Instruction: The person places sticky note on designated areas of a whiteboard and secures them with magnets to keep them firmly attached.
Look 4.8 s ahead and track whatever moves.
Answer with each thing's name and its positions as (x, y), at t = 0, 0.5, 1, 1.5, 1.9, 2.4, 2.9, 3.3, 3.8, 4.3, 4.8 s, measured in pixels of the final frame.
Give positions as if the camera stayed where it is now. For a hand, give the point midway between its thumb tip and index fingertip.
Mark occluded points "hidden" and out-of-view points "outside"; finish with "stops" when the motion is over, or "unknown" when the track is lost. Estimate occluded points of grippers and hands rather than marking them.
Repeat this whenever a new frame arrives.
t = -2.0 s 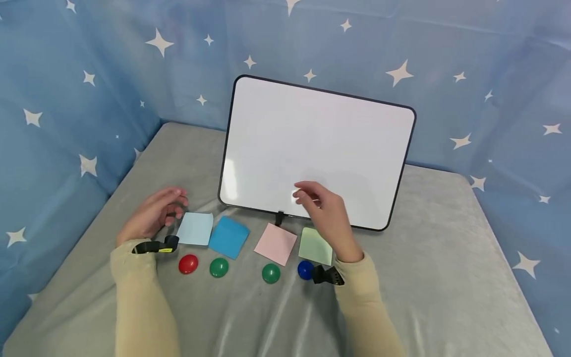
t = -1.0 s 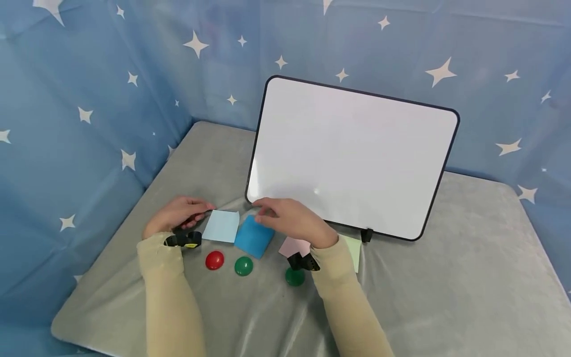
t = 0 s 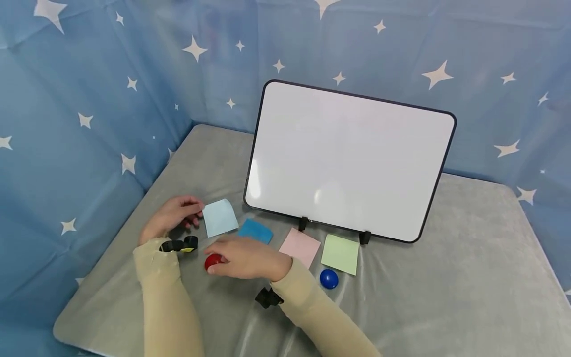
light blue sticky note: (219, 217) (219, 214) (219, 216) (220, 215) (218, 206) (216, 186) (221, 168) (230, 159) (257, 165) (262, 169) (261, 173)
red round magnet: (213, 263) (213, 265) (212, 265) (217, 264) (218, 255) (228, 232) (251, 205) (266, 190) (278, 180) (274, 178) (275, 168)
left hand: (209, 208) (206, 208) (210, 209) (210, 207) (208, 203) (204, 186) (207, 172) (219, 167) (244, 172) (251, 176) (251, 179)
right hand: (212, 264) (211, 267) (217, 266) (221, 271) (223, 260) (232, 236) (259, 207) (275, 192) (286, 181) (282, 181) (280, 168)

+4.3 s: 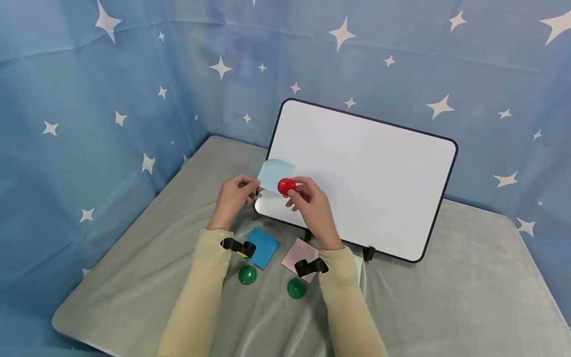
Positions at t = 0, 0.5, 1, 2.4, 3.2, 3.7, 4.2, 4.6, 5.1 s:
red round magnet: (286, 186) (288, 176) (292, 173) (285, 173) stops
left hand: (265, 182) (264, 185) (265, 186) (270, 189) (270, 191) (271, 191) (270, 193) (271, 195) (269, 207)
right hand: (296, 187) (295, 175) (301, 172) (296, 174) (297, 174) (297, 173) (295, 174) (298, 172) (295, 177)

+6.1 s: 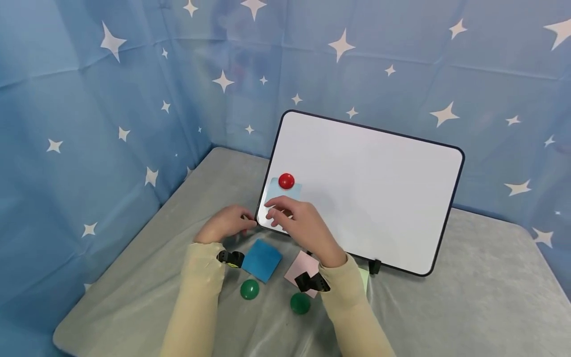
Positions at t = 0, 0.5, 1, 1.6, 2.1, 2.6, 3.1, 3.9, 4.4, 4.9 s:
left hand: (261, 226) (263, 233) (266, 240) (272, 240) (272, 236) (273, 241) (269, 243) (265, 242) stops
right hand: (275, 211) (270, 232) (268, 263) (256, 292) (256, 292) (258, 291) (261, 291) (264, 291) (266, 291) (269, 284)

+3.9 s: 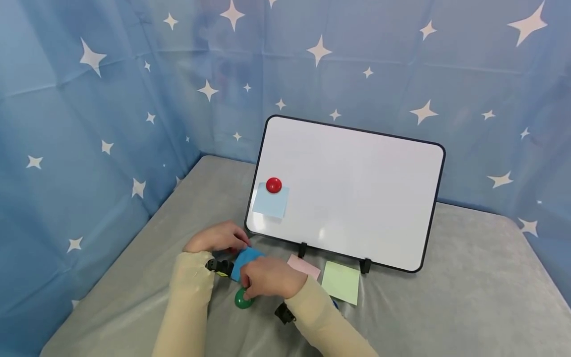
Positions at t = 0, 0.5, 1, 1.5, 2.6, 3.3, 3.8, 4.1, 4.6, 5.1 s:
bright blue sticky note: (247, 264) (246, 265) (245, 264) (245, 262) (250, 262) (247, 262) (248, 253) (251, 245) (254, 244) (253, 238)
green round magnet: (244, 298) (245, 298) (247, 290) (247, 290) (245, 295) (245, 289) (252, 272) (257, 261) (264, 238) (268, 228)
left hand: (254, 246) (255, 250) (252, 250) (252, 248) (251, 247) (250, 244) (247, 236) (246, 231) (247, 231) (243, 228)
right hand: (253, 296) (255, 295) (257, 288) (256, 290) (254, 297) (257, 291) (266, 275) (271, 262) (277, 240) (280, 234)

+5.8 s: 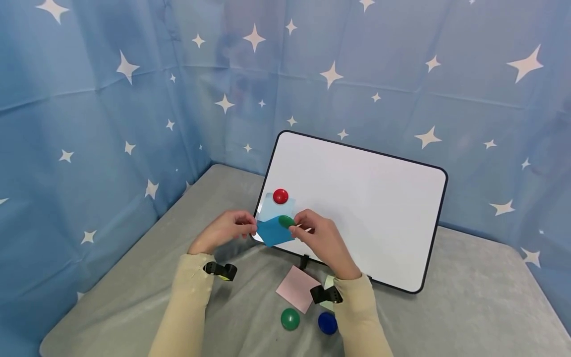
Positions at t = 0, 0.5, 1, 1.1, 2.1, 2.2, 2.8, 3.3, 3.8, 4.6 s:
bright blue sticky note: (275, 231) (287, 225) (295, 217) (296, 217) (308, 215) stops
green round magnet: (286, 222) (291, 219) (299, 211) (300, 210) (313, 205) stops
left hand: (262, 229) (276, 222) (285, 222) (285, 221) (301, 228) (301, 228) (302, 229) stops
right hand: (298, 228) (303, 225) (310, 218) (311, 217) (323, 212) (324, 211) stops

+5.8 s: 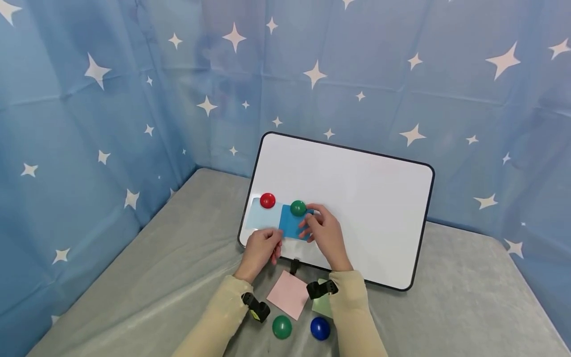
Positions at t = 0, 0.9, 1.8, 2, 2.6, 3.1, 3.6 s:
left hand: (288, 240) (290, 237) (288, 236) (288, 237) (293, 235) (303, 254) (300, 261)
right hand: (313, 211) (313, 210) (313, 210) (313, 211) (314, 210) (311, 211) (308, 231)

